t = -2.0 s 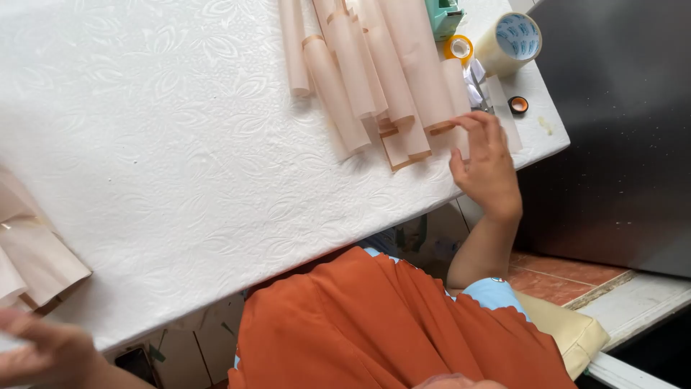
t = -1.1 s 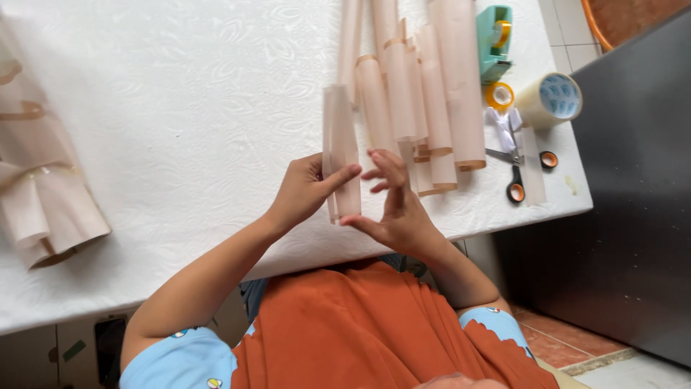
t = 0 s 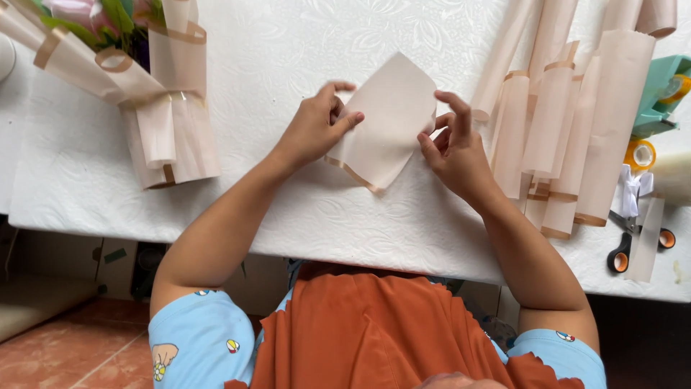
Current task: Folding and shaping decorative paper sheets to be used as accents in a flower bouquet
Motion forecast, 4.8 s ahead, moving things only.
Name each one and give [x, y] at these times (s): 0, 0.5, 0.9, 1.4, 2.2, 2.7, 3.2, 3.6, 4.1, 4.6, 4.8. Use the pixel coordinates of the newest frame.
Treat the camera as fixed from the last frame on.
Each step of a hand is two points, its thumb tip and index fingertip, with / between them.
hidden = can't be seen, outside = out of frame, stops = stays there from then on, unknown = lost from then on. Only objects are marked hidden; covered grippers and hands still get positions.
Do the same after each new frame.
small translucent pale pink paper sheet with gold edge: [385, 122] [369, 157] [377, 140] [381, 135] [404, 137] [380, 112] [395, 123] [404, 116] [403, 103] stops
left hand: [360, 116]/[352, 90] [363, 156]/[371, 138] [359, 140]/[366, 135] [358, 140]/[356, 108] [376, 131]/[387, 129] [349, 123]/[365, 111] [368, 127]/[368, 116] [374, 131]/[371, 117] [375, 116]/[346, 59] [384, 135]/[386, 107] [388, 136]/[388, 114]
right hand: [422, 140]/[438, 95] [388, 187]/[386, 168] [396, 149]/[401, 149] [391, 138]/[397, 137] [418, 131]/[414, 117] [414, 152]/[412, 150] [420, 129]/[425, 120] [430, 116]/[438, 117] [440, 123]/[448, 121] stops

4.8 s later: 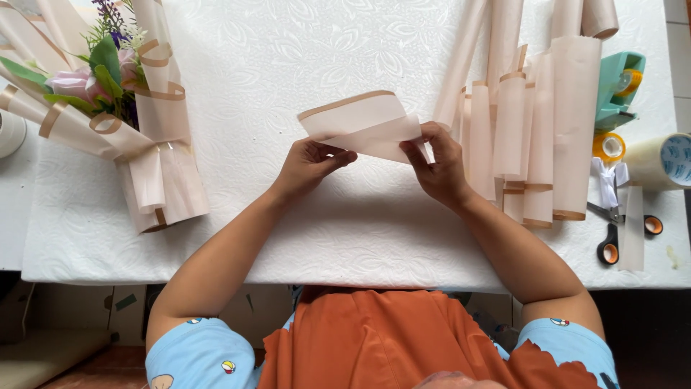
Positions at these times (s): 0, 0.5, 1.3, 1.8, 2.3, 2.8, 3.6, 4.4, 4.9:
small translucent pale pink paper sheet with gold edge: [365, 125] [383, 107] [376, 102] [383, 105] [390, 104] [395, 101] [404, 99] [351, 147] [343, 156]
left hand: [356, 159]/[354, 139] [394, 142]/[389, 133] [390, 115]/[390, 110] [391, 120]/[392, 114] [396, 126]/[391, 116] [395, 120]/[389, 112] [399, 125]/[391, 117] [317, 129]/[333, 124] [325, 138]/[315, 117]
right hand: [407, 142]/[410, 137] [420, 138]/[425, 136] [417, 128]/[425, 136] [416, 135]/[426, 142] [442, 126]/[451, 133] [411, 142]/[409, 138] [411, 135]/[415, 134] [403, 160]/[405, 147] [387, 182]/[387, 183]

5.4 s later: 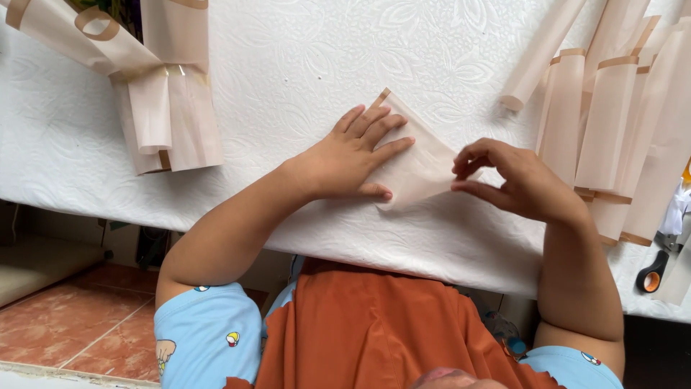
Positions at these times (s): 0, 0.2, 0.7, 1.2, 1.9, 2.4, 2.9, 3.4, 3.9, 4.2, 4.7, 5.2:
small translucent pale pink paper sheet with gold edge: [408, 153] [405, 146] [398, 133] [407, 128] [398, 129] [397, 128] [395, 124] [392, 122] stops
left hand: [392, 196]/[409, 140] [389, 180]/[403, 126] [366, 139]/[398, 101] [396, 147]/[400, 99] [410, 199]/[409, 134] [409, 203]/[409, 137] [410, 203]/[406, 134] [412, 206]/[404, 131] [412, 206]/[400, 128] stops
right hand: [461, 184]/[459, 161] [451, 158]/[452, 139] [441, 128]/[446, 114] [443, 122]/[448, 101] [429, 147]/[433, 121] [434, 124]/[446, 115] [448, 114]/[441, 109] [436, 119]/[434, 104] [435, 117]/[436, 100] [428, 132]/[424, 111] [417, 149]/[410, 129] [418, 156]/[406, 138]

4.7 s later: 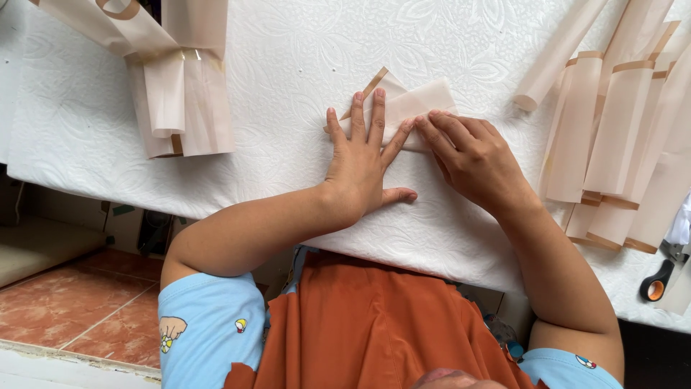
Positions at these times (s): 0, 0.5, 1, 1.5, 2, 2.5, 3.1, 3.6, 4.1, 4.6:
small translucent pale pink paper sheet with gold edge: [399, 112] [400, 113] [407, 115] [413, 116] [406, 116] [401, 113] [410, 114] [413, 116] [419, 116] [423, 103]
right hand: [428, 144]/[421, 123] [428, 151]/[417, 132] [434, 151]/[408, 146] [456, 148]/[406, 144] [458, 151]/[407, 147] [463, 156]/[407, 147] [460, 150]/[408, 144] [485, 151]/[448, 153] [521, 157]/[502, 165] [489, 129]/[485, 110]

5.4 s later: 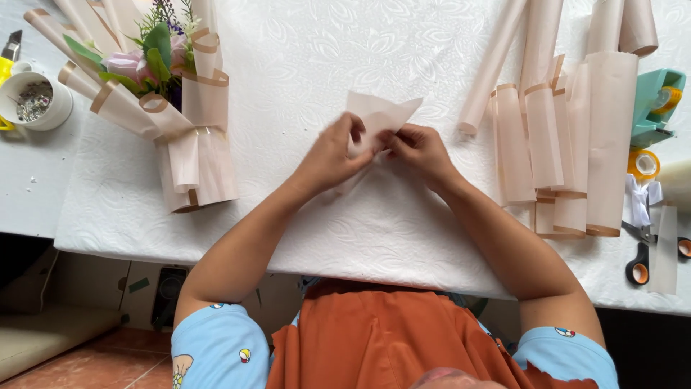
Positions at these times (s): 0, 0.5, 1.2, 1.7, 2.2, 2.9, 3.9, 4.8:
small translucent pale pink paper sheet with gold edge: [376, 125] [432, 24] [412, 29] [411, 32] [405, 35] [403, 35] [398, 36] [409, 35]
left hand: [373, 156]/[362, 131] [436, 119]/[432, 73] [430, 50]/[428, 40] [433, 50]/[432, 44] [432, 47]/[427, 35] [429, 44]/[432, 45] [427, 42]/[421, 40] [426, 45]/[429, 39]
right hand: [381, 135]/[379, 138] [459, 45]/[455, 53] [455, 41]/[456, 55] [447, 47]/[452, 54] [440, 49]/[443, 51] [440, 47]/[442, 46] [427, 54]/[431, 55] [436, 51]/[440, 52]

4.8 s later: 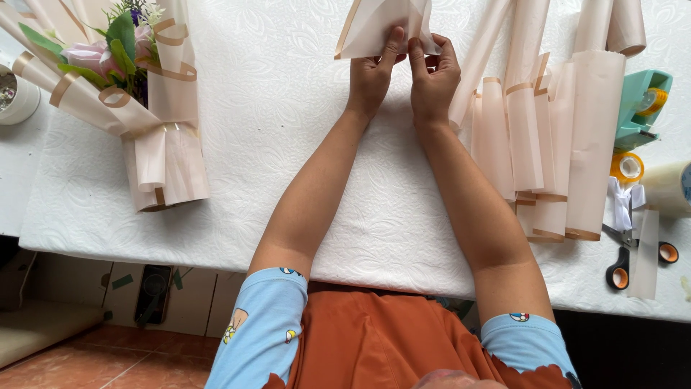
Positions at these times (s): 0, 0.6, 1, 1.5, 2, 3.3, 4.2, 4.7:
small translucent pale pink paper sheet with gold edge: [384, 24] [389, 23] [385, 23] [381, 22] [386, 20] [417, 23] [398, 20] [390, 25]
left hand: [401, 35]/[406, 29] [406, 41]/[403, 30] [404, 39]/[399, 31] [402, 35]/[405, 28] [404, 38]/[399, 27] [415, 45]/[406, 30] [404, 40]/[404, 20] [391, 46]/[393, 30]
right hand: [413, 41]/[418, 43] [415, 41]/[420, 39] [411, 41]/[416, 39] [402, 39]/[417, 25] [403, 43]/[430, 29] [419, 45]/[450, 31] [416, 47]/[411, 19] [410, 62]/[400, 19]

